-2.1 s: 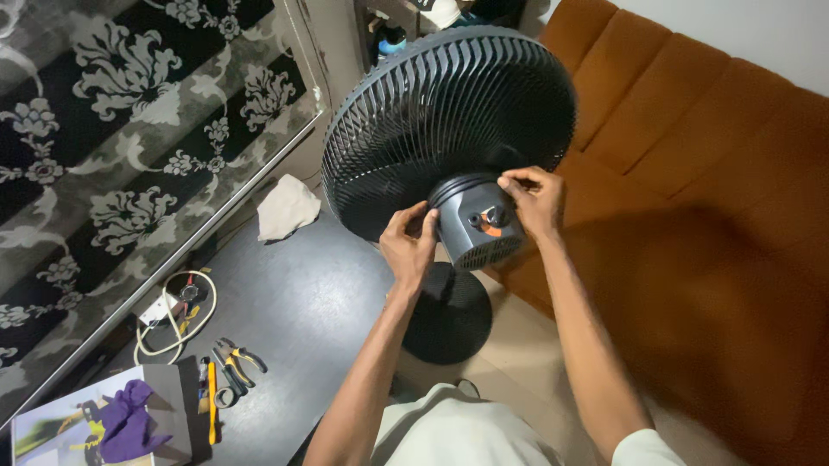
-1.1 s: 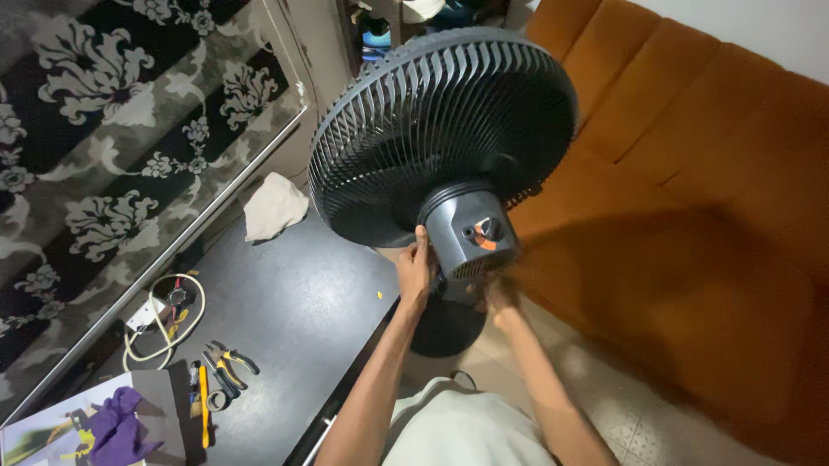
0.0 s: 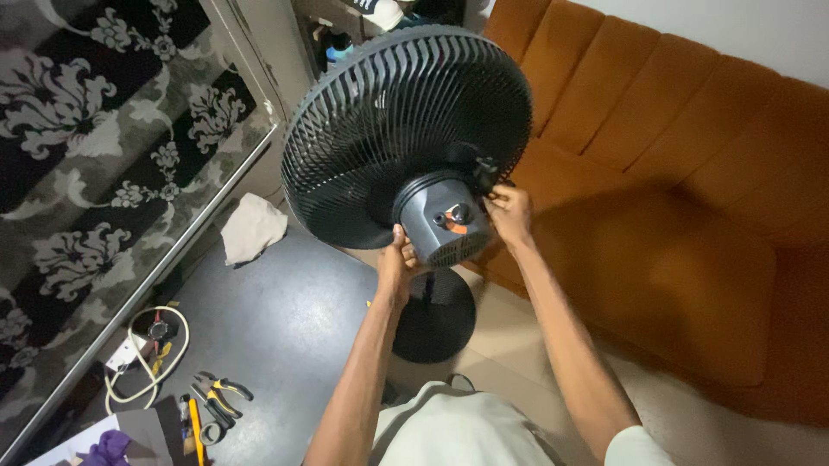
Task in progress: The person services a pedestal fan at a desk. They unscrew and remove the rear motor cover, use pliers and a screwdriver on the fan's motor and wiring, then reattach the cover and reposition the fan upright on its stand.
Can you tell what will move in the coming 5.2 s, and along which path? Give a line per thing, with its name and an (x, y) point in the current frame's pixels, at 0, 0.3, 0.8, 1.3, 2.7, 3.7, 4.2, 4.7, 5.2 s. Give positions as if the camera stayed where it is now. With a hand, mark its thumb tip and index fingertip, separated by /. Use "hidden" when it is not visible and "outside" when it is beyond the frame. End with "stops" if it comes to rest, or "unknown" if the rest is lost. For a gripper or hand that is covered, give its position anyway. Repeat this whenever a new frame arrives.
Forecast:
black pedestal fan: (417, 166) (418, 171) (410, 160) (394, 165) (376, 146) (388, 172) (404, 171) (486, 183) (506, 196)
black power cord with plug: (451, 177) (449, 182) (479, 182) (453, 188) (416, 179) (406, 217) (420, 217) (466, 226) (459, 205)
left hand: (396, 225)/(407, 242) (395, 223)/(388, 211) (452, 184)/(449, 179) (432, 182)/(429, 183) (398, 183)/(394, 172) (384, 271)/(380, 266) (417, 252)/(416, 251) (455, 265)/(452, 253) (451, 265)/(442, 247)
right hand: (484, 195)/(485, 196) (496, 185)/(492, 177) (489, 194)/(484, 179) (467, 193)/(458, 181) (433, 203)/(433, 202) (433, 243)/(424, 249) (436, 233)/(425, 240) (462, 257)/(446, 263) (441, 256)/(424, 264)

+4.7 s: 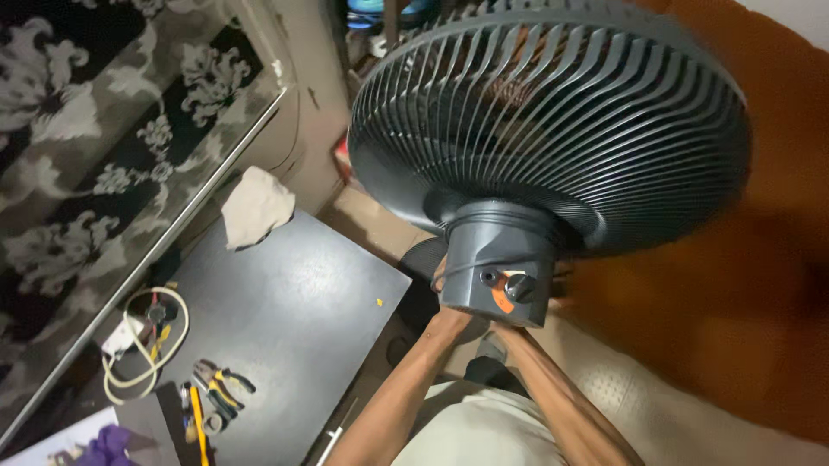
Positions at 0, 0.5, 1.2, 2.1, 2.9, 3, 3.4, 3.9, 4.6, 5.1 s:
black pedestal fan: (531, 181) (549, 195) (547, 174) (473, 170) (443, 155) (440, 152) (430, 152) (419, 152) (359, 124) (338, 145)
black power cord with plug: (501, 228) (493, 199) (501, 182) (419, 167) (395, 144) (392, 141) (379, 140) (370, 133) (317, 94) (287, 107)
left hand: (487, 273)/(484, 259) (477, 265)/(469, 244) (476, 218)/(463, 188) (401, 199)/(395, 180) (352, 150)/(325, 105) (370, 141)/(326, 104) (344, 141)/(303, 150) (313, 167)/(341, 189) (258, 114)/(302, 109) (264, 151)/(304, 156)
right hand: (493, 262)/(472, 263) (469, 257)/(447, 261) (586, 255)/(544, 244) (509, 235)/(479, 225) (487, 191)/(458, 191) (487, 193)/(459, 194) (487, 203)/(461, 203) (470, 191)/(450, 186) (417, 179)/(400, 174) (395, 203)/(389, 188)

